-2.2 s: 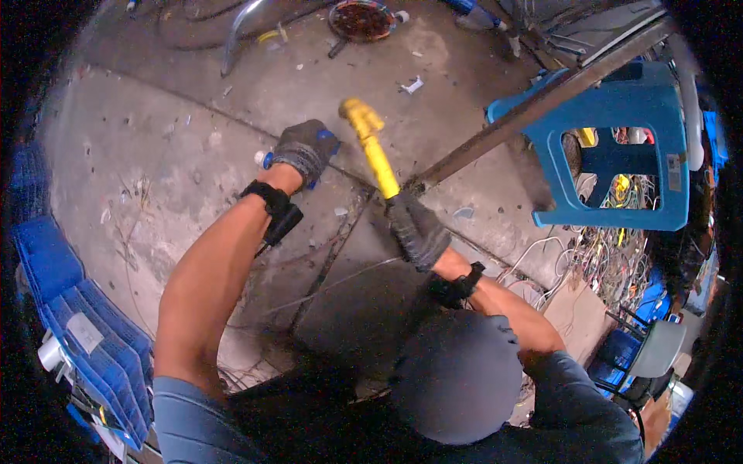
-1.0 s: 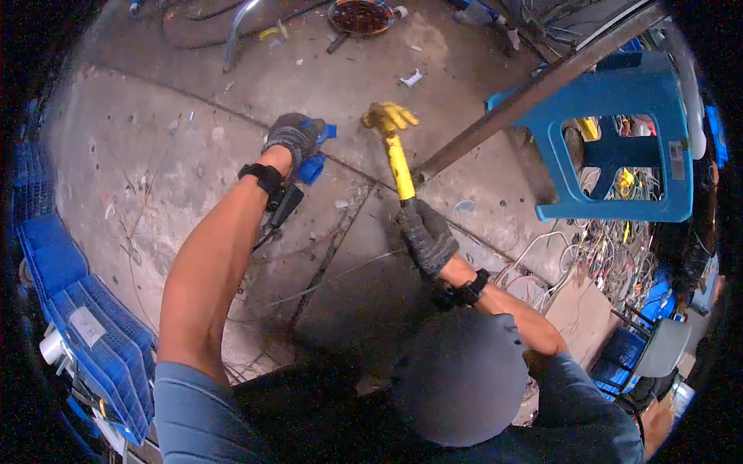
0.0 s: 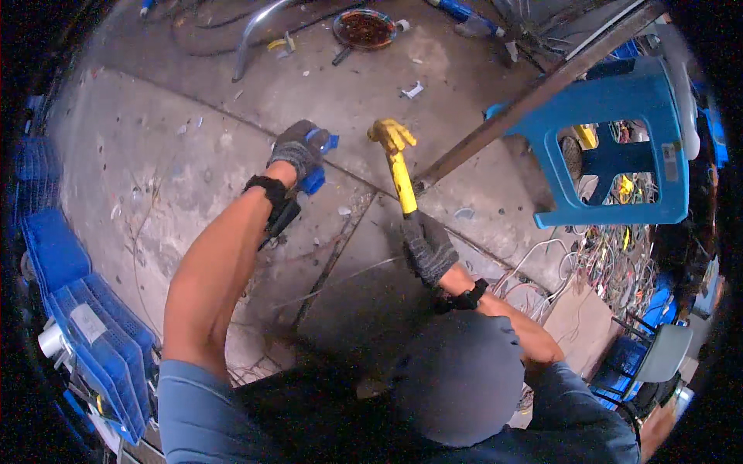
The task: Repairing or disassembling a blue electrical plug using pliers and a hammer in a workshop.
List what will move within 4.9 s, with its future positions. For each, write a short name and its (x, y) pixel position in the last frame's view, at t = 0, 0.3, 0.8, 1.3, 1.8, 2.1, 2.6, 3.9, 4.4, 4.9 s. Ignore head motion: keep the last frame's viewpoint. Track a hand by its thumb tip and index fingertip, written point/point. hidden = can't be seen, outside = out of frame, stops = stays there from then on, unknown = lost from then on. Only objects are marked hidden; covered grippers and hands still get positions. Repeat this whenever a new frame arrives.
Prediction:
yellow claw hammer: (402, 183) (402, 207) (405, 204) (424, 125) (447, 128) (384, 136) (416, 134) (377, 171) (391, 167) (387, 168)
blue industrial electrical plug: (313, 160) (315, 162) (313, 162) (317, 158) (319, 158) (318, 160) (319, 159) (321, 156) stops
left hand: (320, 134)/(314, 138) (320, 144)/(319, 135) (319, 142)/(305, 148) (330, 139)/(313, 153) (330, 139)/(316, 153) (330, 140)/(318, 162) (325, 145)/(316, 160) (324, 148)/(322, 144) stops
right hand: (402, 225)/(397, 229) (409, 242)/(405, 243) (412, 237)/(413, 237) (413, 198)/(414, 193) (408, 196)/(409, 191) (395, 187)/(402, 184) (415, 185)/(413, 188) (393, 196)/(400, 195) (398, 193)/(402, 198) (392, 195)/(400, 196)

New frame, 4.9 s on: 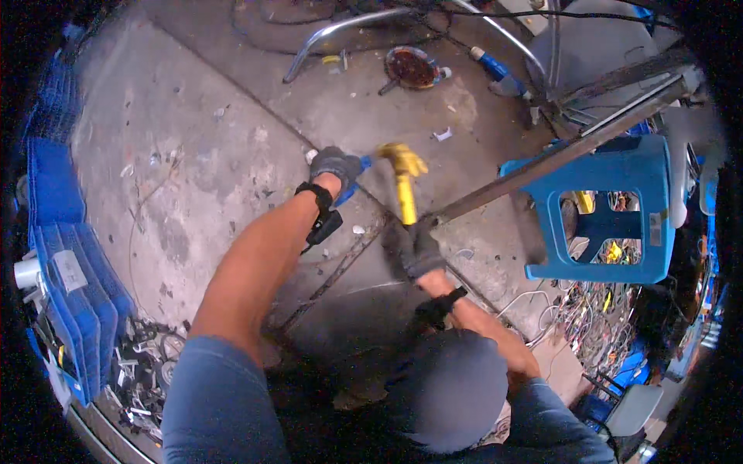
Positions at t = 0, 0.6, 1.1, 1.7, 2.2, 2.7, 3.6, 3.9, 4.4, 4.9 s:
yellow claw hammer: (406, 201) (433, 184) (427, 186) (506, 176) (545, 184) (519, 159) (508, 150) (438, 196) (410, 197) (431, 204)
left hand: (355, 161)/(344, 171) (352, 170)/(342, 171) (353, 174)/(349, 172) (350, 162)/(342, 162) (345, 171)/(345, 161) (348, 178)/(350, 167) (355, 173)/(350, 169) (347, 172)/(351, 164) (352, 168)/(347, 163) (355, 171)/(350, 164)
right hand: (407, 225)/(412, 227) (421, 225)/(421, 230) (421, 222)/(421, 228) (450, 226)/(442, 226) (473, 226)/(468, 230) (469, 209)/(459, 221) (472, 196)/(466, 204) (423, 218)/(421, 228) (415, 221)/(416, 227) (417, 229)/(420, 230)

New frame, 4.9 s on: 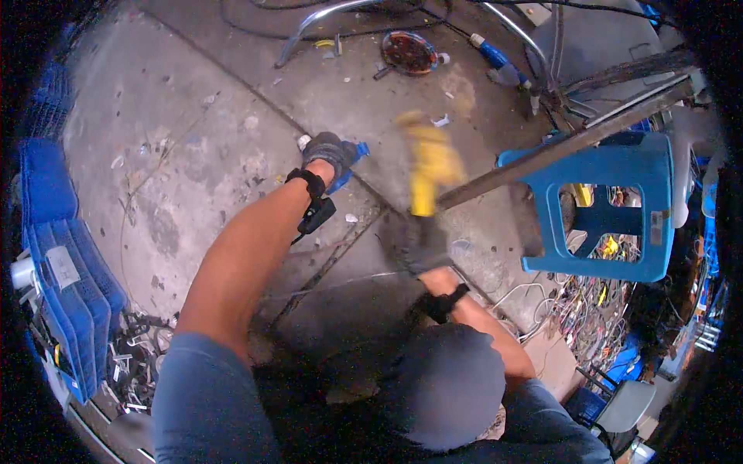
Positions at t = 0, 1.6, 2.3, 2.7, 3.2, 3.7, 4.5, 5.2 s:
yellow claw hammer: (423, 191) (396, 189) (537, 155) (458, 153) (463, 154) (425, 177) (417, 191) (450, 152)
blue industrial electrical plug: (342, 160) (329, 165) (335, 162) (329, 163) (331, 162) (328, 160) (332, 162) (324, 164)
left hand: (345, 158)/(340, 151) (333, 166)/(338, 154) (340, 149)/(332, 153) (334, 156)/(333, 147) (336, 162)/(336, 153) (338, 157)/(329, 151) (344, 151)/(334, 153) (336, 150)/(321, 149)
right hand: (409, 218)/(411, 219) (394, 217)/(401, 215) (453, 196)/(444, 201) (432, 201)/(432, 201) (431, 202)/(434, 200) (416, 217)/(421, 215) (410, 232)/(419, 230) (424, 205)/(430, 204)

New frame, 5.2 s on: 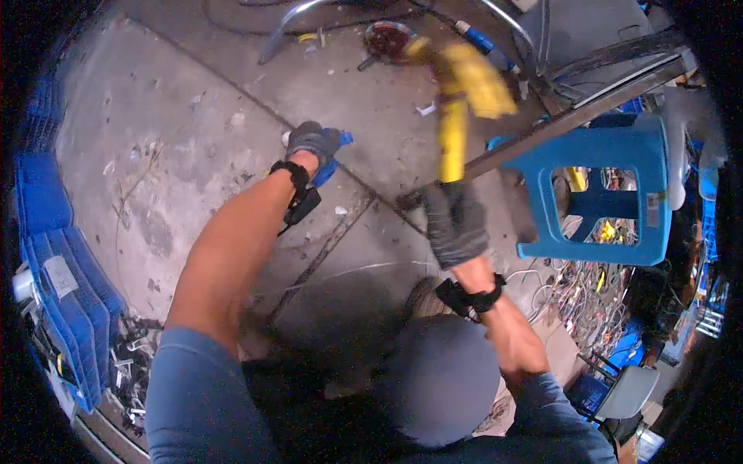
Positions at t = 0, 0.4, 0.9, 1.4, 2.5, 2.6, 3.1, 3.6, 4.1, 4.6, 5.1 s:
yellow claw hammer: (453, 139) (415, 147) (420, 148) (415, 161) (445, 145) (488, 123) (485, 134) (457, 142) (461, 142) (462, 139) (470, 140)
left hand: (338, 139)/(323, 138) (345, 146)/(333, 144) (336, 145)/(329, 140) (343, 140)/(337, 137) (336, 147)/(335, 140) (337, 145)/(335, 139) (340, 140)/(335, 136) (345, 143)/(331, 142) (344, 142)/(335, 139) (346, 150)/(344, 139) (333, 150)/(342, 135)
right hand: (426, 192)/(432, 192) (408, 186)/(413, 191) (413, 194)/(418, 195) (409, 200)/(418, 198) (424, 190)/(427, 194) (434, 180)/(435, 182) (426, 183)/(431, 188) (421, 194)/(425, 194) (411, 194)/(419, 199) (411, 190)/(422, 192) (408, 186)/(414, 197)

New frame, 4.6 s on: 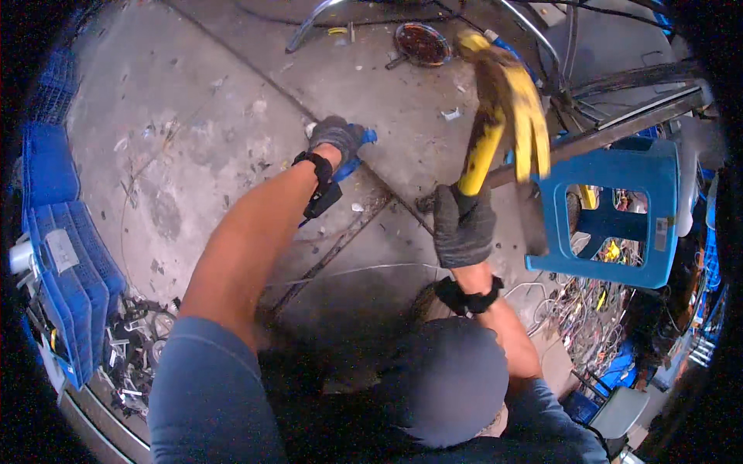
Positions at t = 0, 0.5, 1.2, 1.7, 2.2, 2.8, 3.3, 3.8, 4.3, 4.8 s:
yellow claw hammer: (483, 146) (491, 149) (414, 174) (417, 185) (420, 172) (457, 148) (429, 192) (433, 239) (426, 243) (426, 253)
left hand: (363, 148)/(361, 136) (349, 146)/(359, 132) (359, 146)/(362, 135) (358, 141)/(358, 133) (357, 142)/(365, 133) (356, 141)/(356, 134) (345, 150)/(355, 131) (369, 127)/(360, 126) (347, 140)/(343, 130) (347, 149)/(351, 141)
right hand: (430, 194)/(439, 195) (427, 189)/(431, 200) (408, 212)/(418, 213) (415, 219)/(425, 214) (411, 209)/(424, 208) (437, 192)/(439, 198) (418, 223)/(423, 226) (425, 271)/(423, 275) (418, 275)/(420, 277) (419, 282)/(424, 284)

